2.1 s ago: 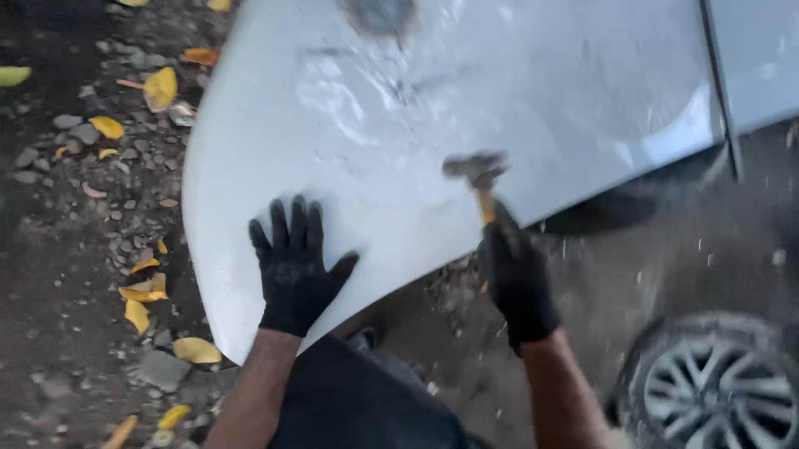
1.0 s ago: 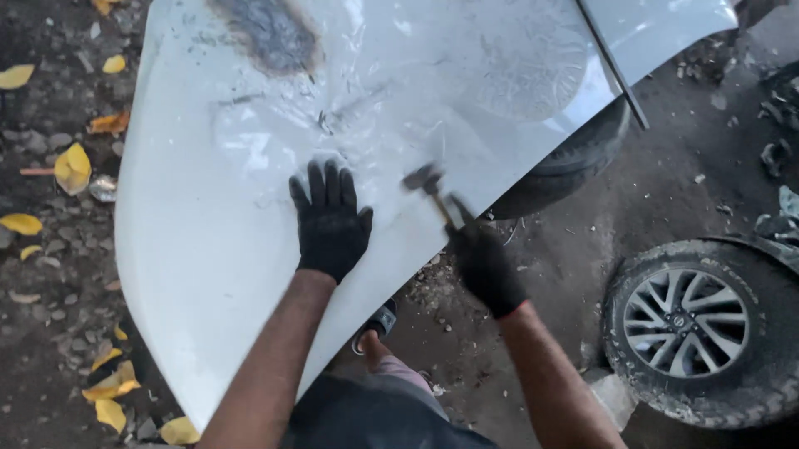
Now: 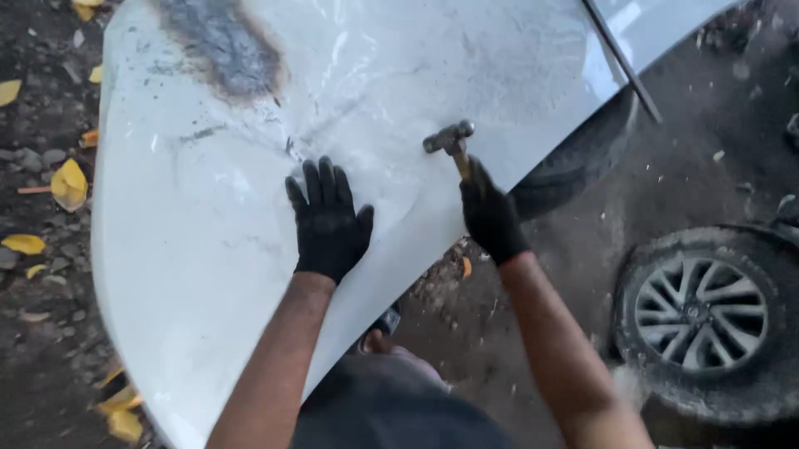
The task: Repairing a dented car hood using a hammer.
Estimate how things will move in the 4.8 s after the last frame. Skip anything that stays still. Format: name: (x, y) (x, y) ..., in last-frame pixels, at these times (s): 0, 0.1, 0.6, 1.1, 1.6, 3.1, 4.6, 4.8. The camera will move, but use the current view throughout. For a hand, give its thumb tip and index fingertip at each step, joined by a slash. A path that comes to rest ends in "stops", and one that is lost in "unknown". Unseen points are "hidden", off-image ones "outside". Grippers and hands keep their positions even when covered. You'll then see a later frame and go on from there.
hammer with yellow and black handle: (466, 172) (460, 187) (479, 161) (491, 163) (500, 140) (514, 172) (458, 246) (454, 249)
left hand: (369, 211)/(337, 170) (374, 212)/(342, 168) (419, 180)/(379, 130) (430, 161)/(400, 116) (429, 158)/(403, 115) (430, 177)/(418, 134) (365, 301)/(331, 256) (349, 325)/(317, 281)
right hand: (462, 205)/(462, 188) (456, 196)/(466, 169) (489, 179)/(492, 161) (492, 173)/(497, 151) (497, 154)/(509, 123) (509, 183)/(519, 158) (453, 265)/(461, 239) (452, 267)/(459, 242)

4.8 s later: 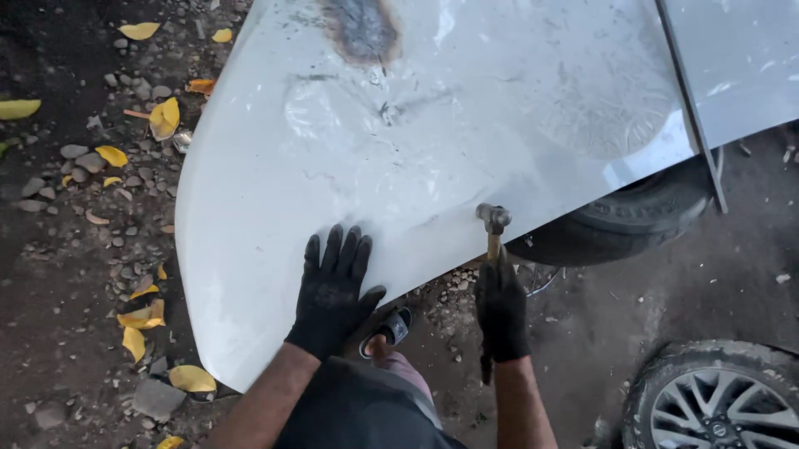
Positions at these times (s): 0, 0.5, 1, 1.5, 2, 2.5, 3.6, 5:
hammer with yellow and black handle: (493, 253) (459, 241) (456, 243) (442, 236) (394, 247) (397, 229) (518, 149) (518, 149)
long dark metal rod: (690, 100) (690, 100) (690, 100) (690, 100) (690, 100) (690, 100) (673, 80) (674, 59)
white dented car hood: (506, 106) (506, 106) (510, 116) (512, 111) (502, 105) (502, 105) (502, 105) (614, 93)
left hand: (380, 289)/(365, 238) (383, 289)/(366, 239) (212, 254)/(134, 239) (204, 256)/(187, 259) (261, 253)/(193, 217) (309, 264)/(276, 218) (534, 297)/(543, 269) (709, 220)/(654, 193)
right hand: (487, 269)/(501, 247) (450, 264)/(453, 229) (455, 273)/(445, 288) (418, 267)/(412, 265) (382, 264)/(388, 241) (387, 246)/(392, 219) (677, 153)/(688, 146) (759, 141)/(770, 129)

